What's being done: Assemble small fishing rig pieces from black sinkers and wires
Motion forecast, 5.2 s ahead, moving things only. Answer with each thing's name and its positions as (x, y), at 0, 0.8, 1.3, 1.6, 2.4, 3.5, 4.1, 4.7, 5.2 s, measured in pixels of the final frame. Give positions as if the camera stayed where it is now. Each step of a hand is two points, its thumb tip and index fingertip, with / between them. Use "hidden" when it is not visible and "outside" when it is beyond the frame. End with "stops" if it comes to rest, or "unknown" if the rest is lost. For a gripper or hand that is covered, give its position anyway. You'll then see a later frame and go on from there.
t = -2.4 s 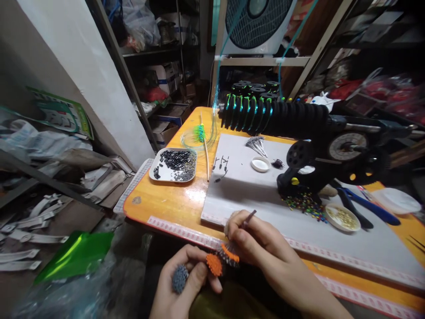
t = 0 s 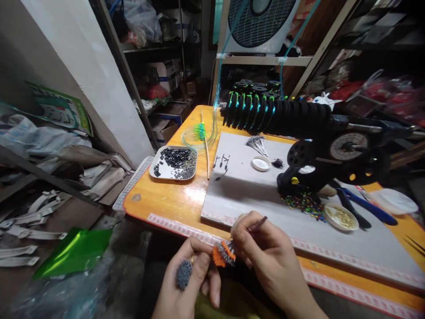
gray bunch of rig pieces on wires: (183, 275) (185, 286) (187, 293) (185, 293) (183, 288) (187, 291) (186, 288) (186, 284) (185, 281)
orange-tipped bunch of black rig pieces: (218, 257) (218, 261) (218, 264) (217, 266) (216, 263) (219, 269) (218, 267) (216, 263) (216, 261)
orange-tipped bunch of gray rig pieces: (229, 251) (231, 259) (233, 249) (236, 250) (229, 246) (230, 267) (232, 267) (247, 256) (228, 260)
right hand: (236, 223)/(240, 240) (230, 228)/(243, 250) (230, 221)/(242, 248) (233, 222)/(244, 251) (240, 237)/(236, 253) (227, 241)/(237, 255) (225, 246)/(244, 261) (255, 228)/(245, 243) (243, 243)/(237, 254)

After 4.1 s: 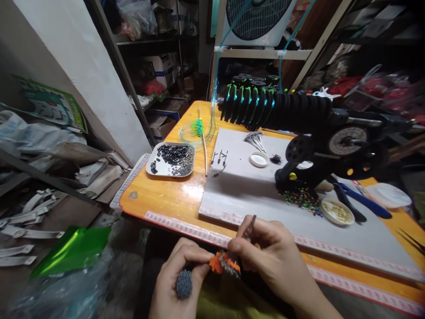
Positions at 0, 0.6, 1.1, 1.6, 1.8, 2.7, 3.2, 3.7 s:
gray bunch of rig pieces on wires: (184, 284) (183, 281) (183, 278) (184, 274) (184, 276) (187, 285) (179, 275) (179, 274)
orange-tipped bunch of black rig pieces: (216, 263) (215, 260) (214, 257) (214, 261) (215, 259) (216, 255) (210, 257) (208, 269)
orange-tipped bunch of gray rig pieces: (230, 263) (246, 252) (226, 257) (223, 252) (226, 247) (229, 241) (225, 246) (224, 239)
right hand: (223, 242)/(242, 257) (253, 224)/(244, 239) (241, 239)/(235, 251) (227, 232)/(228, 248) (225, 230)/(232, 251) (235, 224)/(236, 246) (237, 239)/(228, 248) (231, 231)/(230, 247)

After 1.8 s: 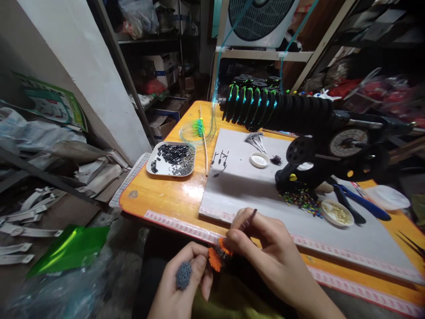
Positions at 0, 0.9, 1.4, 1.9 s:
gray bunch of rig pieces on wires: (183, 276) (187, 285) (178, 275) (178, 274)
orange-tipped bunch of black rig pieces: (215, 259) (216, 255) (210, 257) (208, 268)
left hand: (208, 250)/(212, 278) (207, 253)/(214, 257) (203, 247)/(208, 265) (200, 251)/(207, 274)
right hand: (226, 230)/(232, 251) (235, 224)/(236, 246) (237, 239)/(228, 248) (232, 231)/(230, 247)

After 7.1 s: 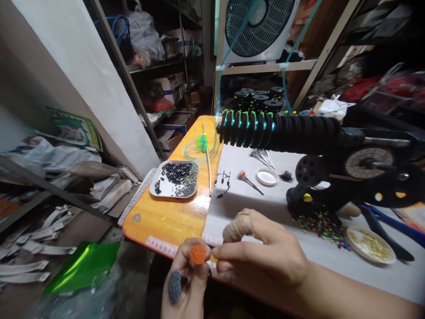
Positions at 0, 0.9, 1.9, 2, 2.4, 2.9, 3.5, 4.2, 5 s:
gray bunch of rig pieces on wires: (175, 286) outside (167, 308) (172, 308) (148, 318) (160, 231) (207, 254) (172, 260) (184, 263)
orange-tipped bunch of black rig pieces: (198, 255) (169, 277) (184, 269) (187, 269) (156, 279) (174, 226) stops
left hand: (206, 254)/(207, 249) (189, 264)/(192, 276) (200, 262)/(206, 273) (201, 262)/(207, 273) (167, 270)/(180, 283) (167, 227)/(165, 213) (224, 253)/(227, 283) (186, 257)/(193, 272) (199, 258)/(200, 258)
right hand: (220, 267)/(212, 255) (220, 267)/(211, 272) (218, 268)/(208, 265) (219, 266)/(210, 266) (227, 273)/(220, 282) (227, 247)/(218, 256) (219, 251)/(212, 251) (216, 256)/(210, 256) (221, 261)/(212, 267)

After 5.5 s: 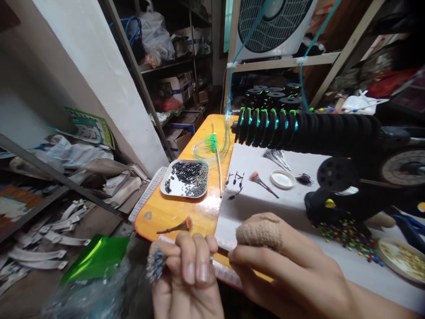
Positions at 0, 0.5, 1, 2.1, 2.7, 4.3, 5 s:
gray bunch of rig pieces on wires: (157, 264) (193, 176) (192, 178) (183, 256) (178, 257) (182, 280) (201, 254)
left hand: (169, 253)/(176, 282) (201, 181)/(200, 183) (200, 183)/(200, 184) (230, 259)/(210, 250) (224, 257)/(203, 253) (230, 257)/(210, 252) (231, 249)/(230, 258)
right hand: (239, 253)/(232, 265) (247, 246)/(238, 256) (239, 241)/(232, 246) (242, 268)/(250, 284) (242, 267)/(250, 283) (234, 264)/(230, 269) (251, 245)/(247, 244)

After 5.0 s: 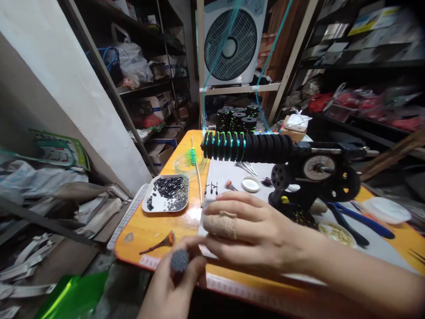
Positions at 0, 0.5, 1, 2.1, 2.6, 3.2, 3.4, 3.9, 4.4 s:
gray bunch of rig pieces on wires: (179, 261) (179, 255) (178, 251) (166, 264) (168, 259) (167, 270) (148, 282) (130, 302) (160, 240)
right hand: (214, 241)/(214, 242) (218, 266)/(190, 247) (212, 250)/(208, 256) (209, 249)/(205, 256) (210, 256)/(204, 261) (208, 262)/(204, 269) (206, 265)/(200, 270) (214, 261)/(209, 276) (218, 265)/(213, 280)

